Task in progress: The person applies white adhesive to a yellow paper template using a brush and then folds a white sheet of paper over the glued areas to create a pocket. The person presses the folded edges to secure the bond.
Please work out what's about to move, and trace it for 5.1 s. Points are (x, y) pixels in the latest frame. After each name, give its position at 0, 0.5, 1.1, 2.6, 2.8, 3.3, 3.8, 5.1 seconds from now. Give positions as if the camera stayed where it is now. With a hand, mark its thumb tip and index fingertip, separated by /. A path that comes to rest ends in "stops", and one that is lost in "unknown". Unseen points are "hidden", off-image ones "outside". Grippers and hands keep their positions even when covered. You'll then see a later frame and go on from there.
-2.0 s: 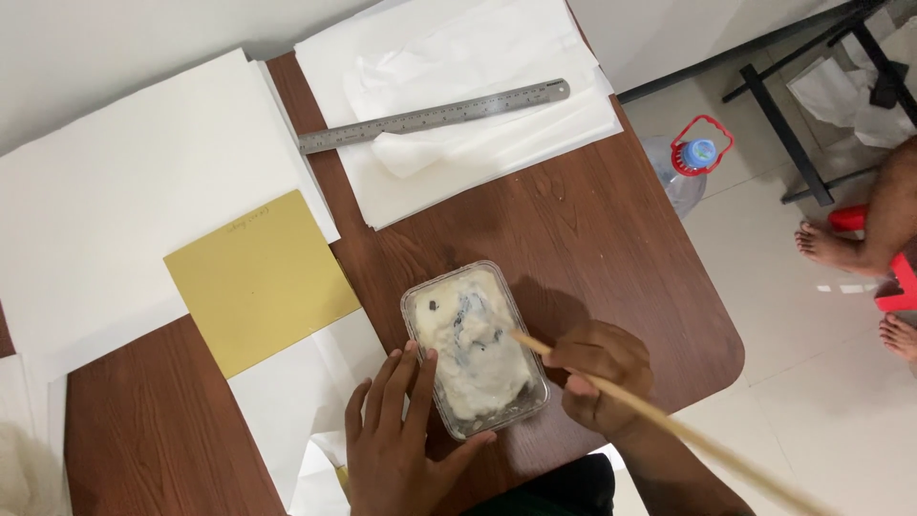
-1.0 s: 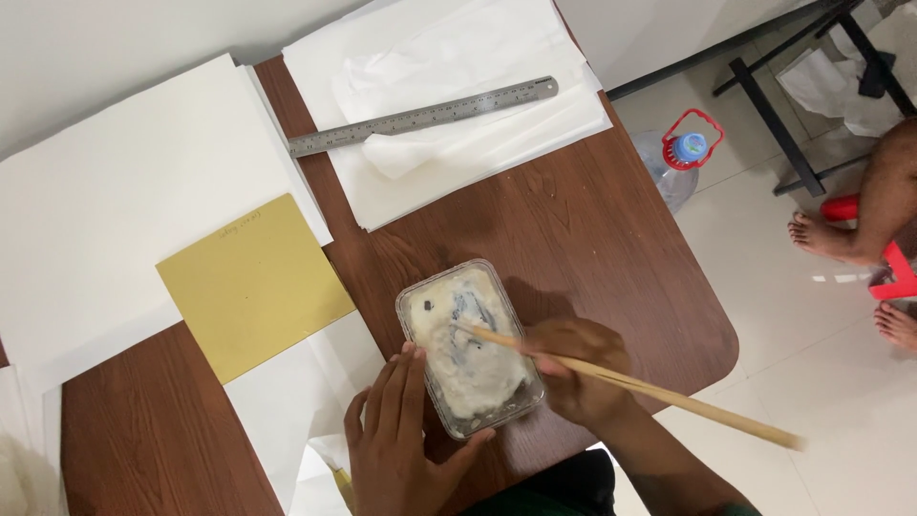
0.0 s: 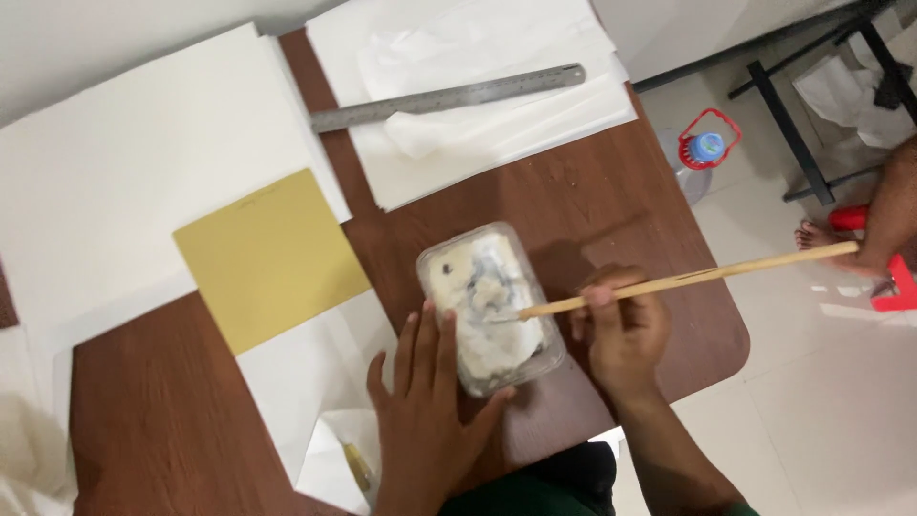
wooden-handled glue brush: (662, 284) (611, 332) (484, 475) (458, 428) (444, 359) (472, 463) (441, 348) (410, 505)
white paper pocket with folded flaps: (322, 394) (317, 435) (335, 419) stops
left hand: (510, 388)/(447, 314) (313, 451)/(300, 427) (336, 396)/(326, 397) (335, 389)/(325, 395) (327, 387)/(325, 393) (329, 386)/(327, 390) (328, 387)/(326, 389) (335, 381)/(331, 390)
right hand: (595, 289)/(592, 303) (604, 332)/(613, 336) (413, 454)/(407, 445) (398, 431)/(393, 431) (379, 391)/(387, 394) (415, 443)/(421, 427) (383, 389)/(389, 397) (368, 485)/(385, 473)

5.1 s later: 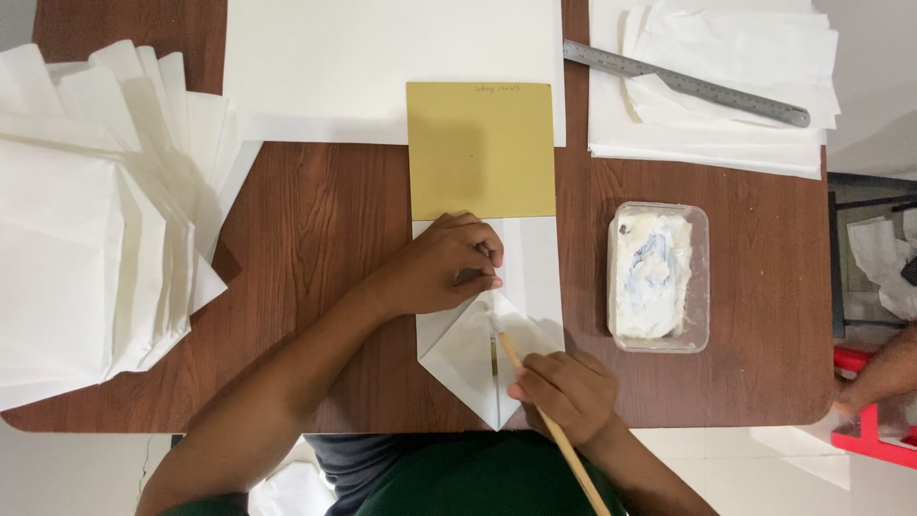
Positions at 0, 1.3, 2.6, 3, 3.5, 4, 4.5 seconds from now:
wooden-handled glue brush: (547, 416) (673, 313) (717, 369) (680, 327) (669, 289) (668, 285) (675, 294)
left hand: (500, 282)/(488, 290) (497, 284)/(487, 286) (611, 302)/(622, 313) (635, 238)/(647, 253) (642, 199)/(658, 223) (646, 227)/(653, 224) (485, 317)/(482, 306)
right hand: (509, 384)/(523, 381) (579, 303)/(566, 309) (688, 345)/(653, 322) (745, 380)/(721, 369) (715, 366)/(719, 367) (706, 366)/(715, 369) (756, 432)/(760, 438)

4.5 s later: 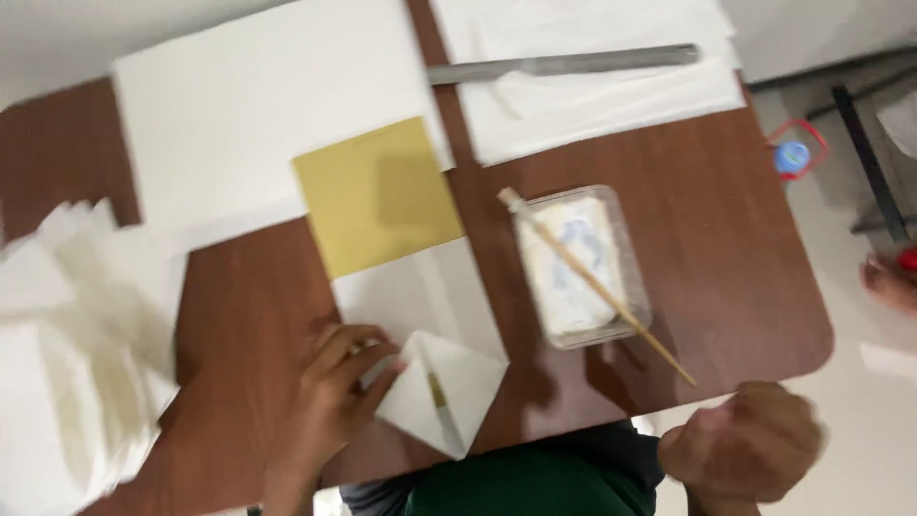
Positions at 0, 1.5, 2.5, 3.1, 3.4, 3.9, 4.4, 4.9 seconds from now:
wooden-handled glue brush: (599, 287) (599, 287) (599, 287) (599, 287) (599, 287) (589, 273) (677, 280) (764, 292)
left hand: (402, 360)/(397, 351) (397, 391)/(400, 389) (435, 399)/(400, 393) (422, 441)/(410, 393) (426, 438)/(414, 392) (498, 427)/(480, 383) (554, 370)/(542, 305) (563, 368)/(542, 208)
right hand: (698, 409)/(709, 414) (453, 365)/(442, 361) (469, 390)/(443, 368) (455, 439)/(426, 396) (455, 434)/(423, 404) (577, 288)/(583, 252) (728, 329)/(677, 271) (671, 265)/(645, 263)

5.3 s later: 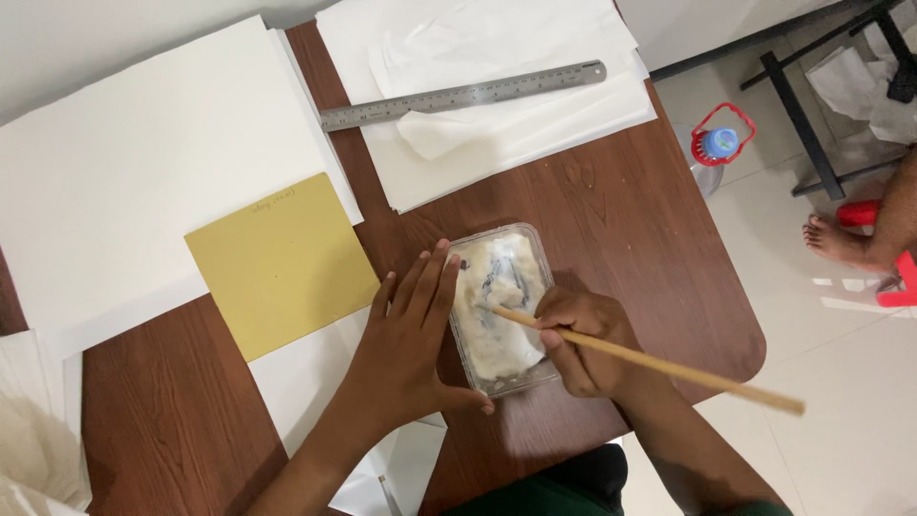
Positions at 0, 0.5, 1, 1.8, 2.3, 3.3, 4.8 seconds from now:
wooden-handled glue brush: (638, 357) (647, 325) (654, 317) (684, 271) (585, 446) outside outside
left hand: (501, 415)/(457, 260) (499, 415)/(456, 256) (501, 414)/(458, 259) (490, 400)/(449, 256) (328, 515)/(349, 468) (331, 514)/(345, 467) outside/(345, 467)
right hand: (545, 332)/(539, 329) (563, 333)/(552, 327) (574, 342)/(565, 346) (617, 285)/(609, 291) (542, 471)/(531, 460) outside outside

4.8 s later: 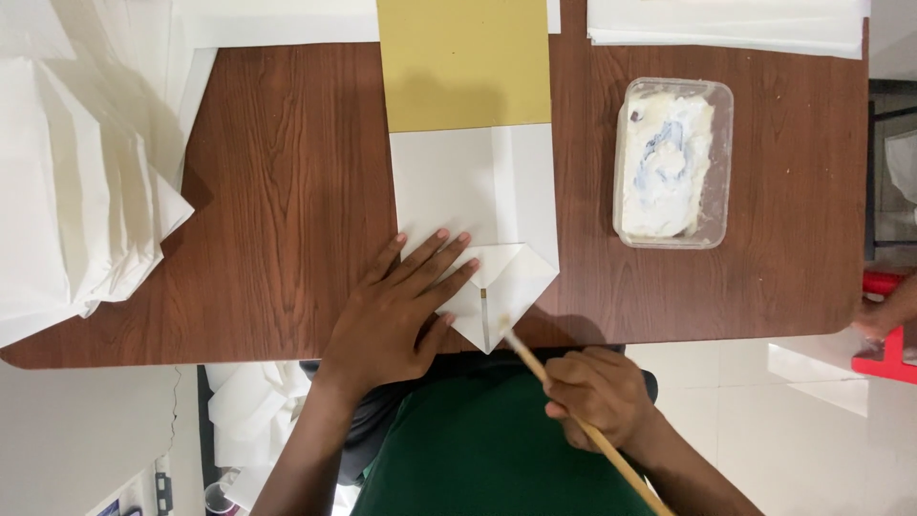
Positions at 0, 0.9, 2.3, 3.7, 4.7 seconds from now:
wooden-handled glue brush: (587, 427) (672, 407) (657, 406) (674, 300) (717, 208)
left hand: (451, 311)/(479, 260) (448, 303)/(479, 262) (446, 305)/(484, 268) (499, 298)/(496, 268) (635, 88)/(650, 82)
right hand: (550, 406)/(554, 394) (574, 392)/(562, 383) (562, 393)/(550, 389) (630, 298)/(611, 297) (784, 297)/(752, 297)

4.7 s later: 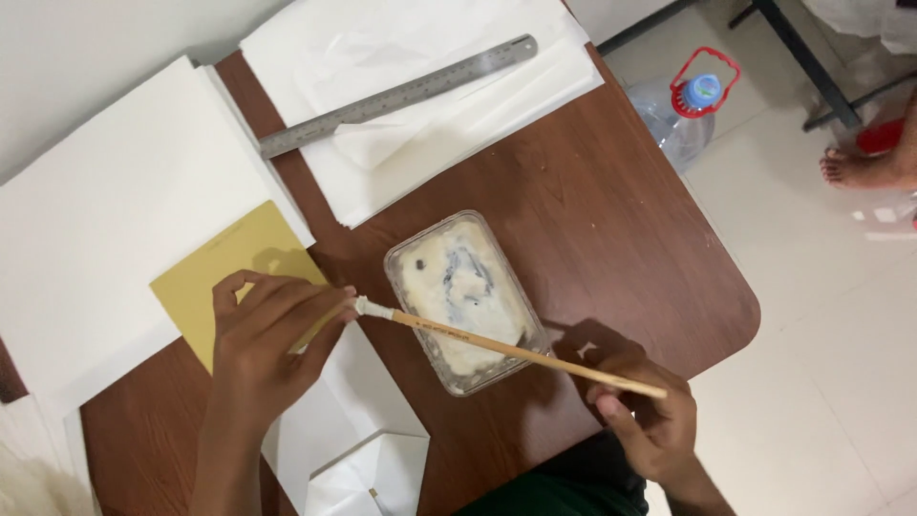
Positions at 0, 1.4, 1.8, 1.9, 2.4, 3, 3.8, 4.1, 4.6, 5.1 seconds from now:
wooden-handled glue brush: (499, 345) (467, 321) stops
left hand: (351, 303)/(352, 300) outside/(339, 510) outside/(339, 512) outside/(341, 512) outside outside outside outside outside outside
right hand: (606, 402)/(596, 394) (595, 444)/(601, 445) outside outside outside (413, 513)/(384, 507) (407, 511)/outside (400, 502)/(393, 503) outside (396, 508)/(394, 496)

